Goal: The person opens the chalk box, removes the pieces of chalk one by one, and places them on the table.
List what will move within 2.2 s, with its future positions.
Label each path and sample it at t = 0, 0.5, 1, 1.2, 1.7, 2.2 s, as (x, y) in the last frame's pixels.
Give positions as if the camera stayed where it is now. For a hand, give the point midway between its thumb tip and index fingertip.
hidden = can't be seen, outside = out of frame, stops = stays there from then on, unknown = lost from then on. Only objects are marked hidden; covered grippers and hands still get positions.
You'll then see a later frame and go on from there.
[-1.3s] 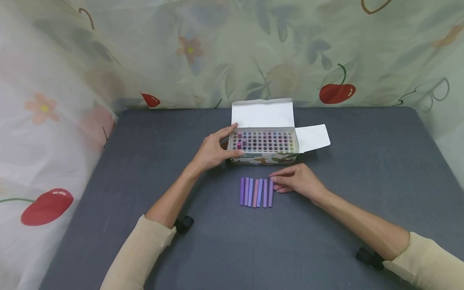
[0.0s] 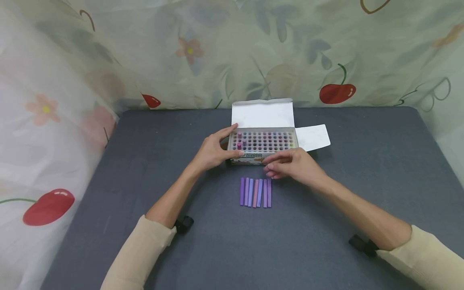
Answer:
right hand: (265, 164) (260, 154) (251, 146) (249, 142) (246, 138) (245, 141)

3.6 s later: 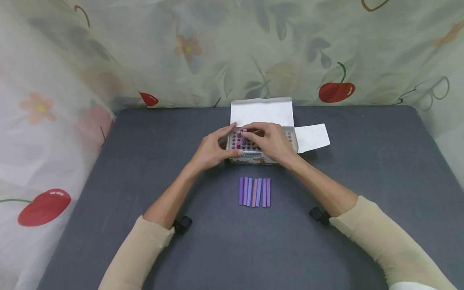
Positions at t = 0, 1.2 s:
dusty mauve chalk stick: (244, 138) (262, 148)
right hand: (242, 133) (260, 135)

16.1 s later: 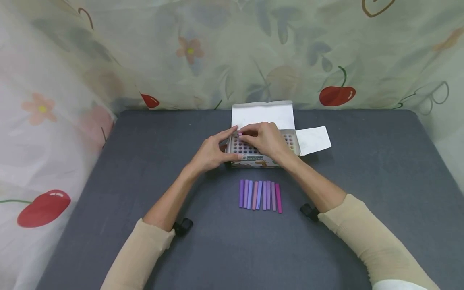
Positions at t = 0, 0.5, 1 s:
right hand: (239, 136) (240, 130) (250, 125)

